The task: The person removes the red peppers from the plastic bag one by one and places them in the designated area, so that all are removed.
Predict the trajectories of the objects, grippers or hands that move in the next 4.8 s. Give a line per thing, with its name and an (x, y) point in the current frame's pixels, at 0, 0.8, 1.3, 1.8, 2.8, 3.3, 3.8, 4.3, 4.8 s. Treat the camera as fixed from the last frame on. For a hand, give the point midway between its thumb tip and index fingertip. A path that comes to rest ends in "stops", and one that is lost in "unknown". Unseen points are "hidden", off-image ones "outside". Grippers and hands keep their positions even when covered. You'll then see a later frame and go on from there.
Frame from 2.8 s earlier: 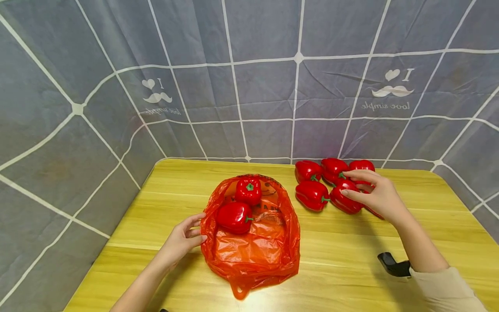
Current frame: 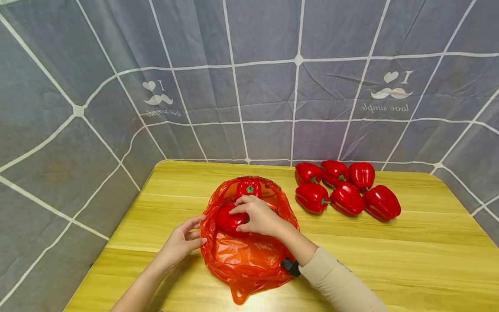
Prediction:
red bell pepper: (232, 220) (231, 222) (231, 221) (234, 216) (264, 208) (285, 210) (303, 212) (320, 219) (324, 223)
right hand: (230, 223) (228, 227) (230, 224) (235, 220) (267, 215) (288, 215) (309, 217) (325, 222) (327, 227)

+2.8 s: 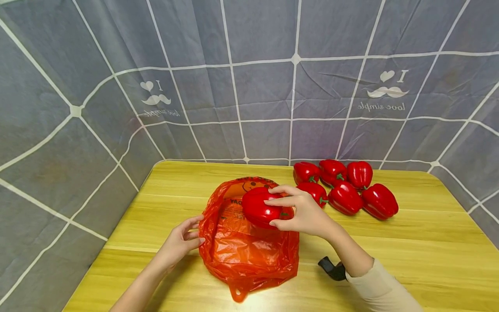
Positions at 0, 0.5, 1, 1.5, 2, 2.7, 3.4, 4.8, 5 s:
red bell pepper: (262, 207) (284, 208) (301, 210) (318, 217) (322, 222) stops
right hand: (266, 214) (286, 213) (307, 215) (323, 220) (325, 225) (323, 226) (322, 225) (277, 201) (267, 198)

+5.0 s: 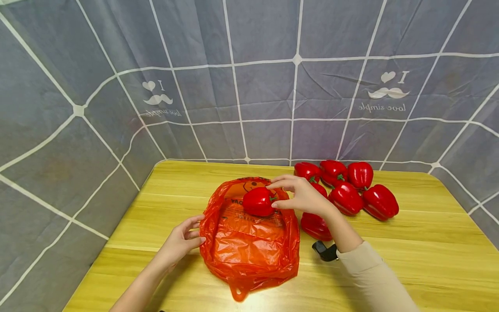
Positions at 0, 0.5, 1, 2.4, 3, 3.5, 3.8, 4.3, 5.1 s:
red bell pepper: (259, 202) (259, 203) (258, 203) (252, 210) (250, 209) (250, 206) (252, 204) (268, 203) (292, 203)
right hand: (267, 198) (252, 195) (250, 196) (245, 211) (244, 208) (246, 206) (249, 204) (265, 204) (290, 204)

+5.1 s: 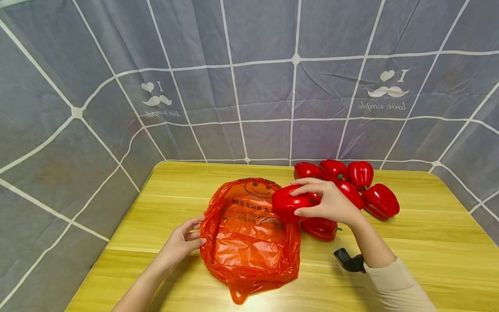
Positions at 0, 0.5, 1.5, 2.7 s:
red bell pepper: (292, 204) (311, 201) (346, 207) hidden
right hand: (291, 205) (310, 203) (347, 209) unknown

